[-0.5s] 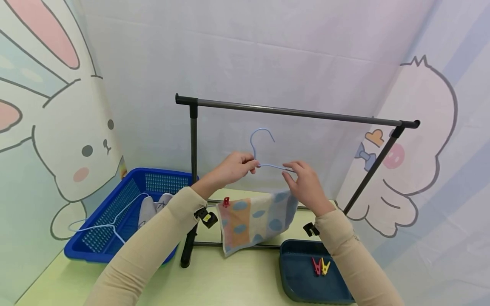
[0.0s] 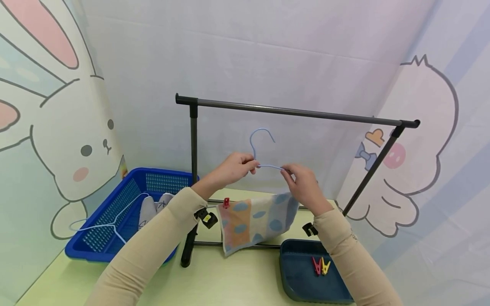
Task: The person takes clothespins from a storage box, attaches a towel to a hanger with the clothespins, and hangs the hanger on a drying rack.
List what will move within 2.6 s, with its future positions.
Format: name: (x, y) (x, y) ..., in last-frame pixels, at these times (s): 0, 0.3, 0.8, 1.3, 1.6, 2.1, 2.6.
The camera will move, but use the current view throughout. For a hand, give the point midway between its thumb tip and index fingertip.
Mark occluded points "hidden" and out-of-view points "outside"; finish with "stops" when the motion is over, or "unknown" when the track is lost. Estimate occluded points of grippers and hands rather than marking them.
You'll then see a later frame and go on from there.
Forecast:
light blue wire hanger: (260, 167) (261, 167) (264, 161) (269, 154) (274, 150) (282, 142) (290, 138)
pastel spotted towel: (257, 220) (259, 220) (263, 215) (268, 212) (273, 208) (278, 204) (285, 200)
red clothespin: (226, 203) (227, 201) (233, 197) (239, 191) (245, 187) (252, 181) (261, 176)
left hand: (259, 167) (260, 167) (258, 164) (253, 165) (252, 162) stops
right hand: (282, 172) (284, 171) (290, 166) (296, 159) (301, 154) (308, 148) (316, 143)

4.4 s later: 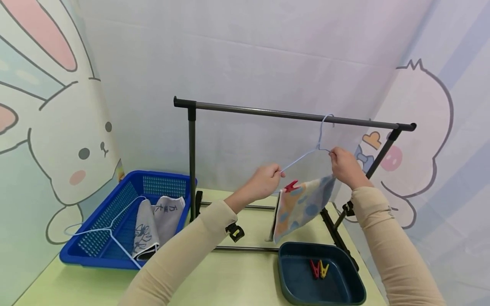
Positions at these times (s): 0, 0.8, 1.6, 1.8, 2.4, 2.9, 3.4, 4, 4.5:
light blue wire hanger: (318, 150) (330, 152) stops
pastel spotted towel: (302, 205) (313, 206) (316, 205) (313, 205) (309, 204) (309, 199) stops
red clothespin: (291, 186) (305, 189) (312, 190) stops
left hand: (283, 176) (300, 179) (310, 181) (310, 182) (305, 179) (276, 178) (253, 180) (220, 191) (189, 199)
right hand: (334, 154) (345, 154) (346, 153) (344, 153) (342, 152) (345, 159) (347, 171) (344, 197) (339, 219)

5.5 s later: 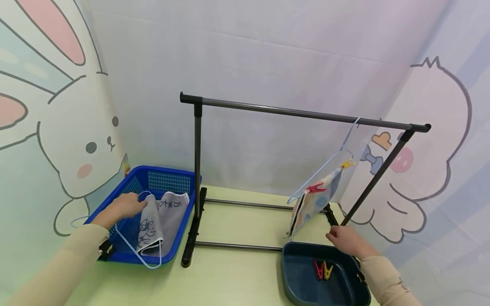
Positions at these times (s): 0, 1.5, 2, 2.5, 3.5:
light blue wire hanger: (117, 224) (118, 220) (119, 215) (120, 210) (121, 194)
left hand: (137, 208) (114, 216) unknown
right hand: (331, 241) (327, 259) (326, 263) (327, 264) (326, 270)

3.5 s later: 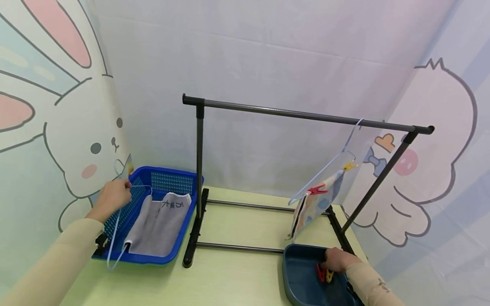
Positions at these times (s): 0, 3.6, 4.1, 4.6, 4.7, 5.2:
light blue wire hanger: (124, 194) (119, 173) (113, 167) (109, 162) (109, 160) (106, 155)
gray towel with lettering: (158, 224) (139, 218) (139, 213) (140, 211) (141, 210) (142, 206)
left hand: (123, 192) (115, 168) (114, 162) (113, 154) (112, 152) (109, 146)

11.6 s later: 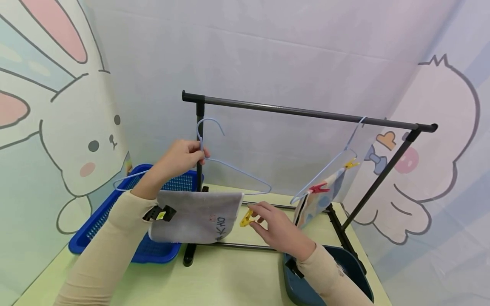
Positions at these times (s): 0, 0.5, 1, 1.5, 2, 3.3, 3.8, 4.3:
yellow clothespin: (247, 218) (243, 207) (243, 203) stops
right hand: (247, 220) (243, 211) (243, 208) (241, 205) stops

